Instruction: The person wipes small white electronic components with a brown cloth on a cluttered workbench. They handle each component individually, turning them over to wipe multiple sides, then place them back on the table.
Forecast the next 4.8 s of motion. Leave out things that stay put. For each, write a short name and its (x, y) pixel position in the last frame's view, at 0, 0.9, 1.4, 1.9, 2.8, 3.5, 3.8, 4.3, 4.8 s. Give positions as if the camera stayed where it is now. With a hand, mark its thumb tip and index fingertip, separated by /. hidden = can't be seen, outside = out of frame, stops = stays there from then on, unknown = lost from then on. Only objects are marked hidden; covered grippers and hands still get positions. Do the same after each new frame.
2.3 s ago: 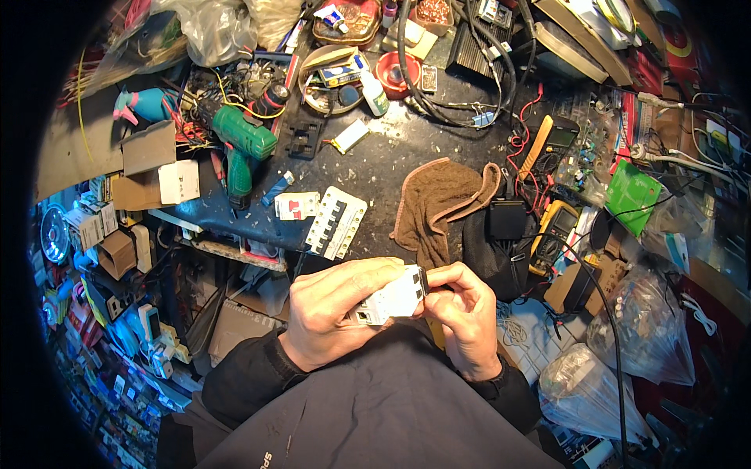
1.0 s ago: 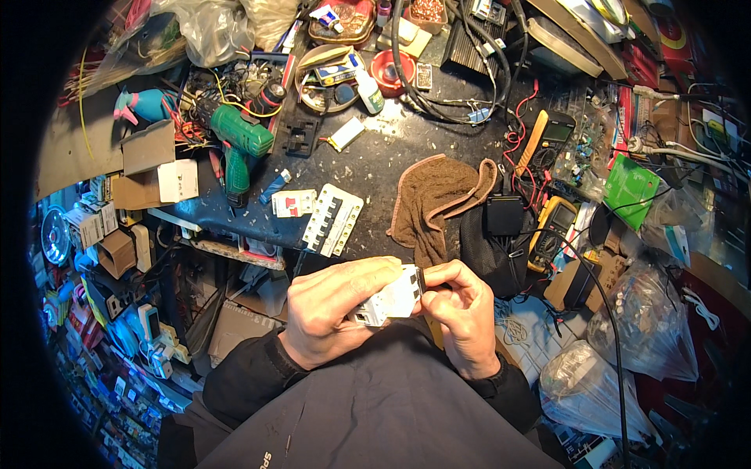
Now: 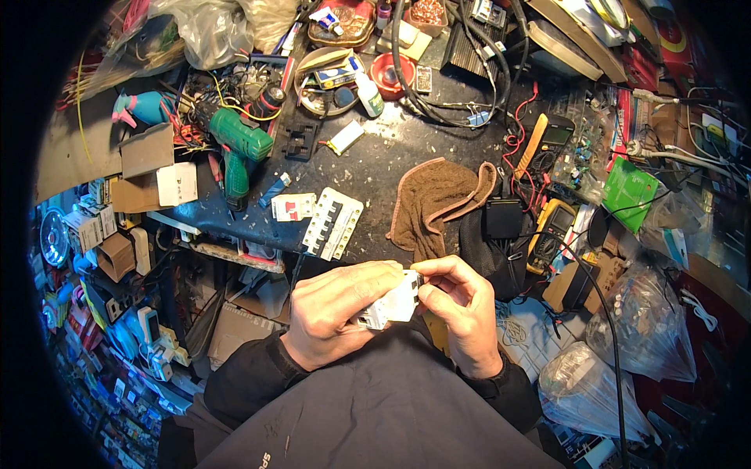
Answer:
left hand: (390, 310)/(397, 277) (391, 316)/(396, 279) (393, 328)/(397, 287) (393, 330)/(400, 289) (390, 327)/(401, 290) (388, 320)/(405, 283) (391, 319)/(403, 280) stops
right hand: (416, 291)/(413, 268) (425, 286)/(418, 279) (422, 296)/(419, 288) (425, 294)/(422, 293) (420, 300)/(422, 293) (424, 291)/(425, 289) (423, 293)/(423, 288) (423, 292)/(424, 290) (423, 284)/(422, 282)

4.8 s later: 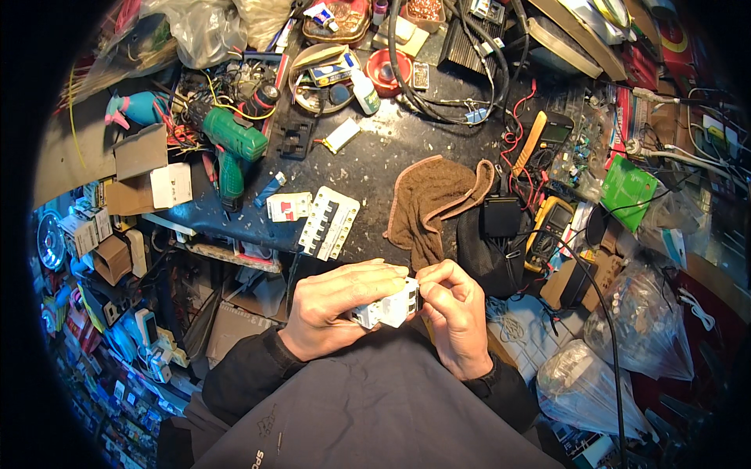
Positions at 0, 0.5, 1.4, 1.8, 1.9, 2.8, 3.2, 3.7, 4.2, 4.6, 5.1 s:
white circuit breaker with black switch: (387, 306) (378, 292) (384, 291) (389, 296) (388, 295) (390, 309) (389, 312) (388, 312) (391, 319) (386, 313) (384, 310)
left hand: (390, 316)/(401, 280) (384, 311)/(385, 265) (387, 307)/(392, 263) (389, 306)/(400, 269) (389, 303)/(399, 267) (381, 320)/(402, 286) (386, 322)/(401, 285) (391, 323)/(400, 287) (389, 327)/(399, 298) (391, 322)/(397, 289) (391, 319)/(397, 288)
right hand: (421, 285)/(420, 283) (417, 298)/(412, 280) (421, 295)/(421, 279) (417, 287)/(420, 275) (418, 283)/(422, 272) (415, 291)/(418, 282) (418, 288)/(418, 283) (417, 300)/(416, 287) (416, 293)/(417, 294) (418, 295)/(417, 288) (415, 305)/(413, 288)

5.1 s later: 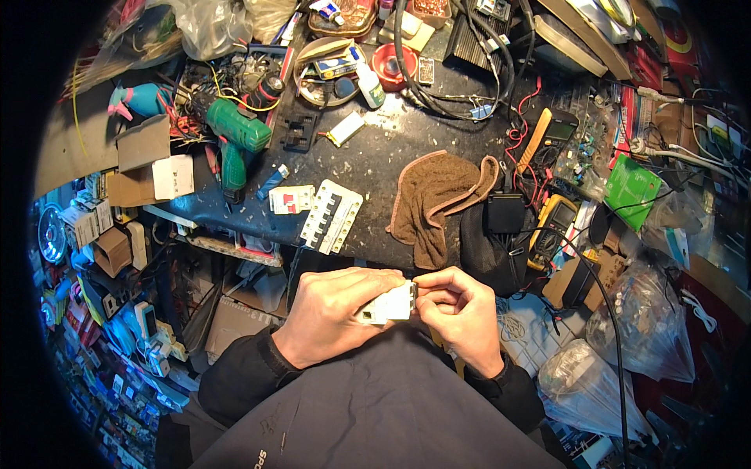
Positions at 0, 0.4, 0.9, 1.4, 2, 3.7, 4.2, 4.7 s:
white circuit breaker with black switch: (386, 304) (386, 301) (380, 288) (331, 263) (368, 257) (376, 296) (372, 313) (350, 314)
brown cloth: (435, 199) (435, 199) (435, 199) (435, 199) (423, 227) (411, 252) (409, 271) (403, 267)
left hand: (393, 313)/(399, 281) (391, 311)/(398, 278) (386, 298)/(390, 261) (347, 281)/(336, 245) (377, 271)/(379, 233) (360, 261)/(389, 277) (363, 279)/(389, 285) (336, 286)/(381, 284)
right hand: (417, 300)/(416, 282) (414, 300)/(415, 279) (406, 300)/(405, 268) (455, 245)/(456, 245) (417, 272)/(422, 258) (404, 282)/(403, 259) (410, 286)/(391, 262) (392, 311)/(398, 297)

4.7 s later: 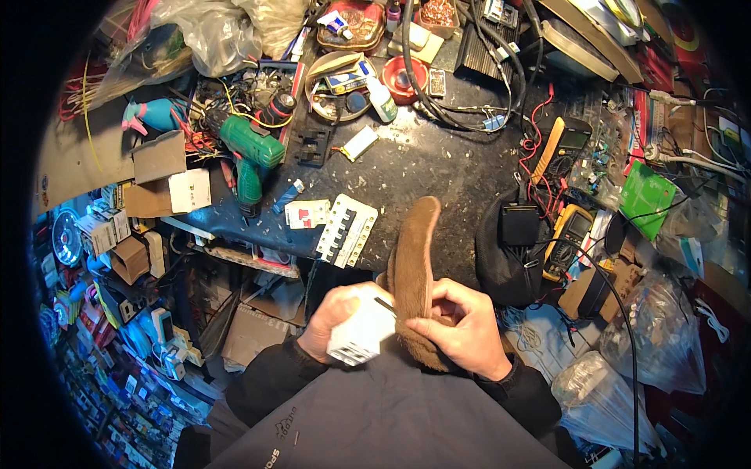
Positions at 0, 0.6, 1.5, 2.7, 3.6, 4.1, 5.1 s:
white circuit breaker with black switch: (363, 328) (383, 303) (380, 280) (393, 296) (393, 287) (373, 282) (372, 293)
brown cloth: (415, 283) (430, 301) (432, 266) (444, 303) (439, 272) (401, 300) (407, 299)
left hand: (349, 302)/(395, 299) (386, 329)/(388, 282) (397, 305)/(390, 264) (401, 321)/(389, 272) (386, 283)/(395, 257) (362, 275)/(389, 259) (357, 278)/(388, 268)
right hand: (405, 324)/(412, 311) (425, 330)/(431, 313) (418, 310)/(418, 288) (406, 337)/(434, 280) (422, 267)/(421, 246) (398, 302)/(405, 272) (396, 310)/(401, 277)

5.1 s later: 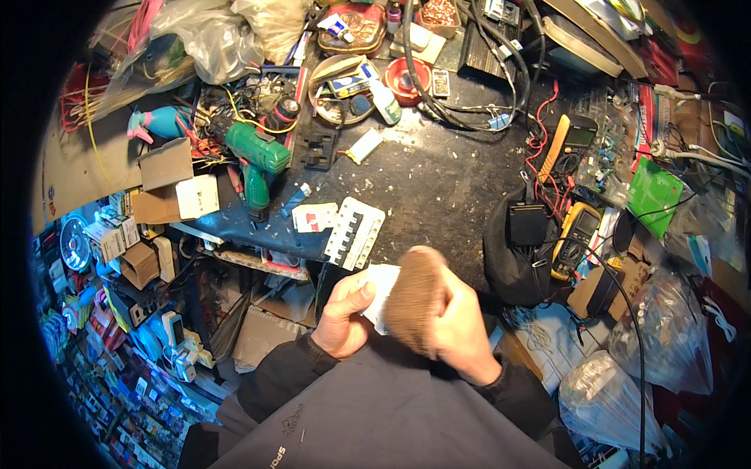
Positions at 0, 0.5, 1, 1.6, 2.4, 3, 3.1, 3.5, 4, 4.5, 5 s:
white circuit breaker with black switch: (380, 295) (379, 295) (377, 295) (372, 285) (394, 307) (388, 308) (384, 312) (384, 296) (386, 307) (407, 246) (449, 173)
brown cloth: (414, 301) (434, 303) (435, 299) (417, 309) (423, 292) (421, 299) (437, 295) (403, 321) (426, 306) (452, 307) (465, 336)
left hand: (364, 281)/(396, 270) (352, 276)/(392, 271) (348, 275)/(387, 268) (367, 288)/(371, 250) (399, 311)/(397, 272) (376, 300)/(398, 276) (362, 300)/(392, 274) (364, 292)/(386, 266) (367, 299)/(393, 270) (410, 250)/(394, 211) (445, 198)/(453, 163)
right hand: (404, 312)/(408, 279) (419, 311)/(411, 280) (423, 310)/(415, 280) (410, 312)/(409, 289) (430, 297)/(426, 271) (410, 306)/(415, 285) (428, 300)/(418, 280) (395, 331)/(401, 297) (425, 300)/(422, 286) (480, 301)/(459, 286) (452, 318)/(438, 288)

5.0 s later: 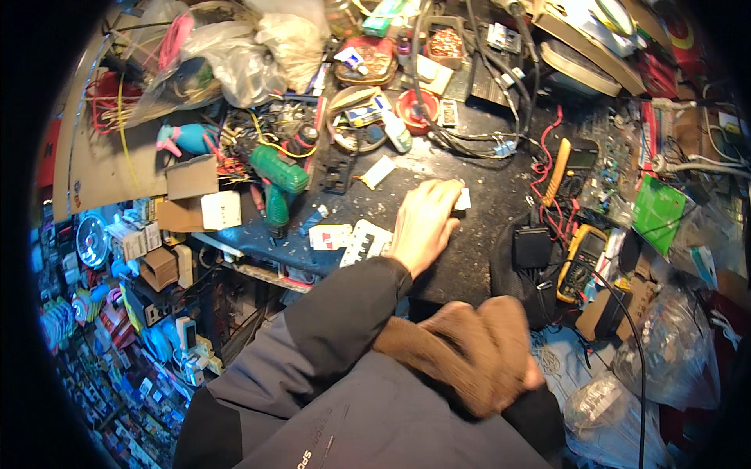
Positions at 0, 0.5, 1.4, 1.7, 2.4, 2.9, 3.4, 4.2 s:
brown cloth: (467, 354) (478, 307) (455, 317) (447, 317) (463, 323) (462, 315) (444, 336) (442, 338)
white circuit breaker with red switch: (331, 237) (331, 237) (386, 318) (396, 326) (405, 328) (419, 339) (392, 336) (395, 346)
left hand: (452, 222)/(459, 189) (324, 289)/(323, 282) (379, 346)/(369, 298) (402, 347)/(397, 307) (408, 346)/(408, 309) (423, 355)/(428, 321) (409, 360)/(411, 319) (401, 344)/(414, 311)
right hand: (456, 336)/(443, 308) (481, 312)/(475, 281) (419, 325)/(429, 283) (411, 358)/(424, 318) (426, 350)/(451, 305) (436, 342)/(457, 299) (423, 353)/(430, 298) (420, 361)/(434, 313)

